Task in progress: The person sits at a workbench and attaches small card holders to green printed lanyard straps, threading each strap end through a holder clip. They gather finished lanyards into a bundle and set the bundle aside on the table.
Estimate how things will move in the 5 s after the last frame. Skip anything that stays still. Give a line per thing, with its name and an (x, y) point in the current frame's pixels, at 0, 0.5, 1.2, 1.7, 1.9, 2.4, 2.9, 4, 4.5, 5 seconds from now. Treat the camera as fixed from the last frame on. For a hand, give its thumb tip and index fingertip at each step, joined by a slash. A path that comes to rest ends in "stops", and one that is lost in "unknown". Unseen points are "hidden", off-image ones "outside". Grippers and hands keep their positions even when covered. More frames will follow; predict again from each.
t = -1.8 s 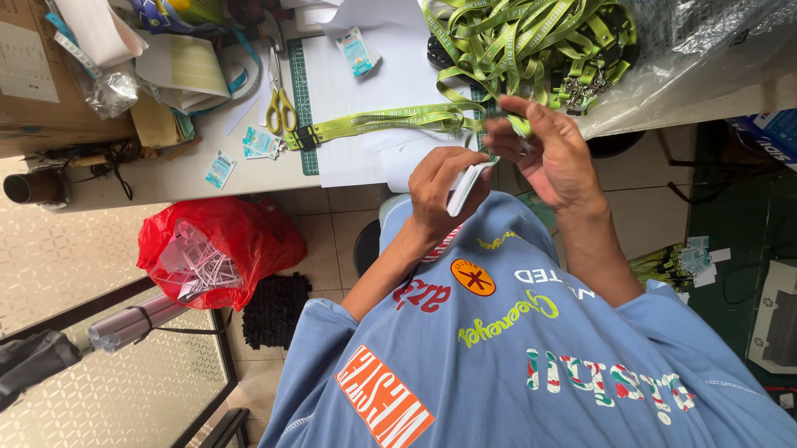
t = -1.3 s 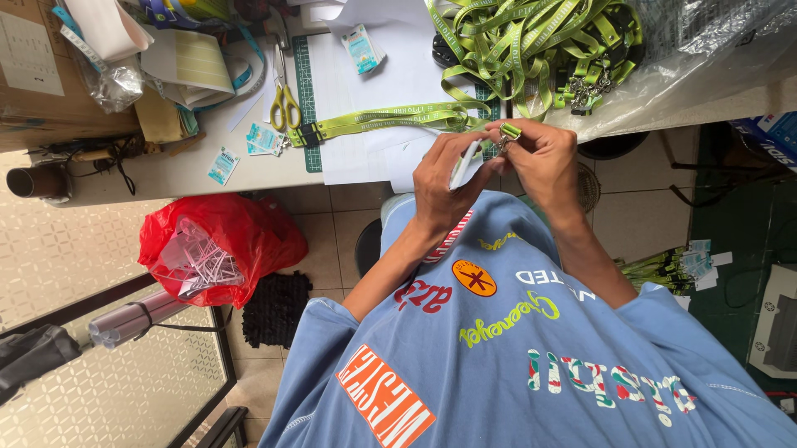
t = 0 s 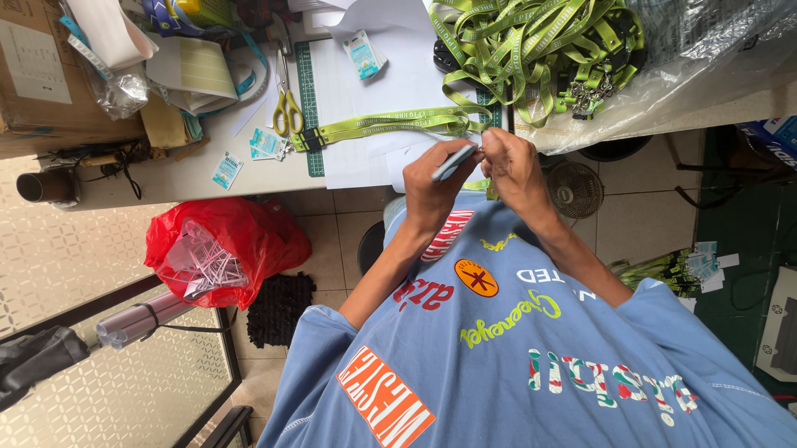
stack of teal and white cards: (453, 162) (445, 140) (269, 171) (243, 182) (298, 165) (388, 156) (397, 156) (429, 161) (430, 148) (434, 160)
green printed lanyard: (487, 187) (483, 187) (407, 151) (378, 124) stops
green printed lanyard: hidden hidden hidden hidden hidden (573, 89) (603, 65) (486, 142) (480, 166) (477, 168)
teal and white card: hidden (462, 127) (285, 155) (271, 156) stops
left hand: (475, 160)/(469, 148) (445, 138)/(448, 130) (269, 149)/(263, 145) (220, 168)/(250, 168) (281, 145)/(293, 147) (399, 150)/(408, 159) (408, 151)/(416, 157) (459, 160)/(459, 152) (462, 157)/(464, 154) (454, 160)/(463, 158)
right hand: (487, 136)/(486, 160) (496, 130)/(486, 154) (477, 157)/(495, 154) (459, 97)/(464, 81) (551, 87)/(556, 77) (575, 93)/(587, 80) (666, 57)/(649, 63) (486, 143)/(486, 147) (477, 152)/(480, 171) (456, 167)/(486, 162)

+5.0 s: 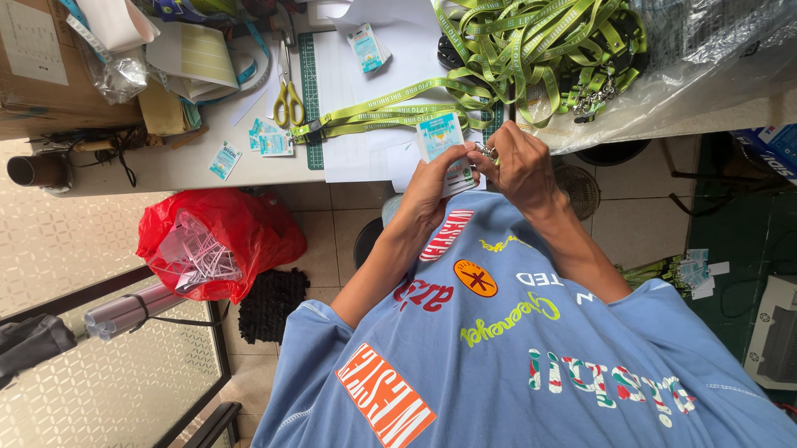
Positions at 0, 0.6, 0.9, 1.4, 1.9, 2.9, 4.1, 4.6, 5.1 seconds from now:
stack of teal and white cards: (443, 147) (440, 133) (454, 145) (241, 150) (289, 166) (430, 136) (425, 153) stops
green printed lanyard: (488, 156) (490, 181) (483, 171) (391, 144) (376, 110) (376, 110) hidden hidden hidden
short green lanyard end with buckle: hidden hidden hidden hidden hidden hidden (488, 158) (511, 156) (510, 153)
teal and white card: hidden (457, 122) (468, 130) (255, 134) (256, 119) stops
left hand: (464, 147)/(473, 146) (448, 132)/(453, 123) (457, 142)/(462, 143) (245, 129)/(244, 125) (270, 145)/(288, 149) (422, 135)/(451, 123) (419, 149)/(444, 140) (424, 150)/(449, 143) (425, 150)/(450, 143)
right hand: (467, 155)/(497, 150) (501, 133)/(493, 155) (488, 143)/(476, 151) (466, 149)/(483, 143) (543, 95)/(542, 94) (781, 71)/outside (493, 149)/(481, 143) (517, 146)/(506, 141) (527, 140)/(507, 135)

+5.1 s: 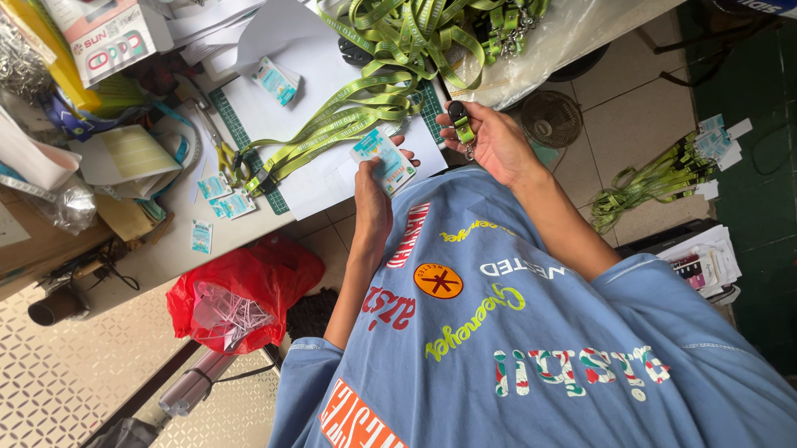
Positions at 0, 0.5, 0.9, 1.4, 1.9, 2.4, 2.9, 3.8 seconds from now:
stack of teal and white cards: (382, 161) (384, 153) (398, 164) (389, 160) (381, 165) (378, 165) (371, 164) (372, 163)
short green lanyard end with buckle: (462, 126) (442, 148) (432, 154) (423, 160) (422, 160) (418, 163) (413, 158) (412, 153)
left hand: (376, 160)/(400, 140) (400, 149)/(411, 149) (415, 157)/(421, 157) (414, 160)/(414, 157) (402, 160)/(409, 163) (399, 161)/(405, 165) (391, 158)/(396, 160) (391, 157)/(396, 161)
right hand: (474, 107)/(453, 108) (445, 138)/(433, 134) (438, 146)/(429, 143) (427, 153)/(421, 147) (431, 158)/(427, 156) (430, 163)/(427, 162) (436, 155)/(432, 154) (443, 148)/(441, 145)

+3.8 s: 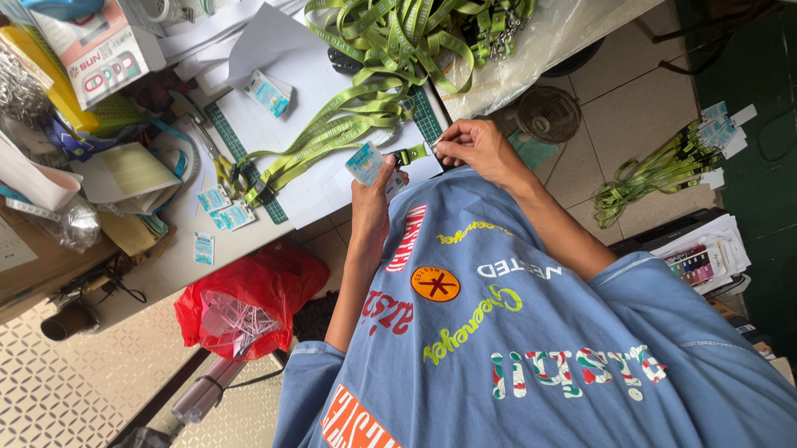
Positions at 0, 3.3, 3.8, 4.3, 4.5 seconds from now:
stack of teal and white cards: (370, 167) (374, 177) (371, 186) (373, 188) (373, 194)
left hand: (389, 159)/(395, 163) (391, 170)/(398, 172) (389, 178)/(397, 179) (390, 181)/(399, 181) (394, 189)/(402, 187)
right hand: (440, 148)/(438, 145) outside unknown

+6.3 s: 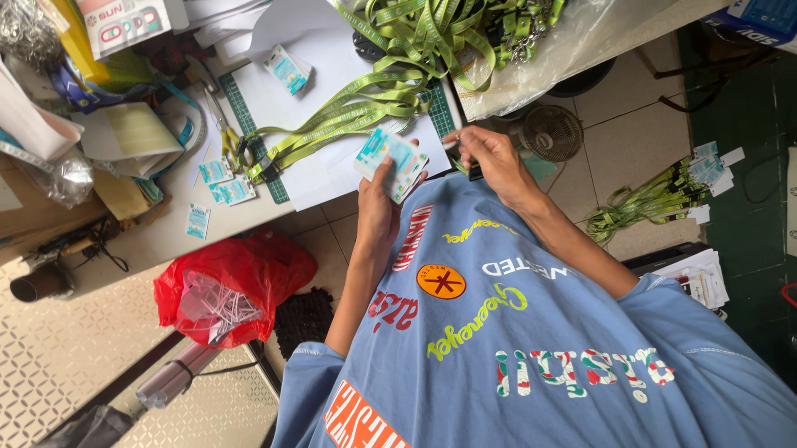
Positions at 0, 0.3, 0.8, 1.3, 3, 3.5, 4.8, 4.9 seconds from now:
stack of teal and white cards: (391, 162) (398, 156) (416, 161) (239, 210) (360, 160) (380, 154) (405, 163) (403, 165)
green printed lanyard: (466, 162) (455, 160) (446, 150) (364, 164) (332, 120) (332, 120) hidden hidden
green printed lanyard: hidden hidden hidden hidden hidden (573, 133) (434, 158) (443, 154)
teal and white card: hidden (414, 145) (427, 148) (239, 190) (236, 173) stops
left hand: (388, 160)/(399, 143) (401, 155)/(399, 145) (414, 159)/(420, 162) (232, 191)/(233, 185) (376, 152)/(383, 159) (403, 149)/(411, 150) (427, 163)/(423, 150) (426, 161)/(421, 149)
right hand: (463, 135)/(446, 143) (458, 139)/(443, 152) (448, 140)/(447, 130) (438, 146)/(449, 137) unknown

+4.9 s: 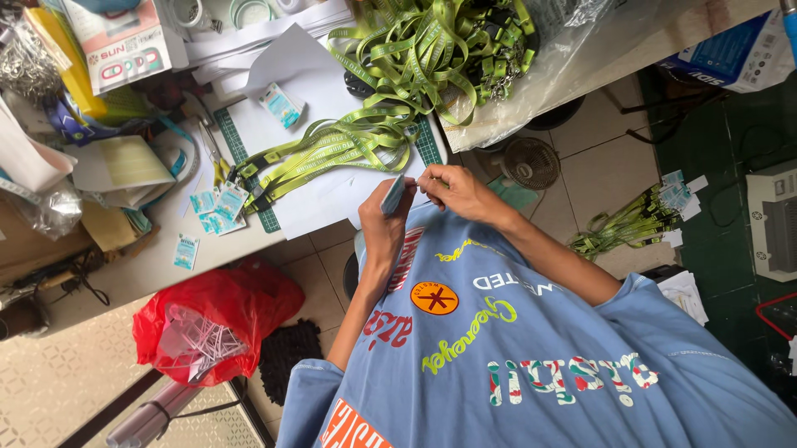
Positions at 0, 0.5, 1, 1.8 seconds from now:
stack of teal and white cards: (392, 194) (401, 198) (385, 190) (381, 178)
left hand: (414, 190)/(409, 179) (415, 194)/(411, 186) (379, 188)/(397, 172) (379, 184)/(380, 178)
right hand: (422, 180)/(428, 195) (415, 183)/(428, 193) (436, 165)/(440, 185) (417, 181)/(428, 181)

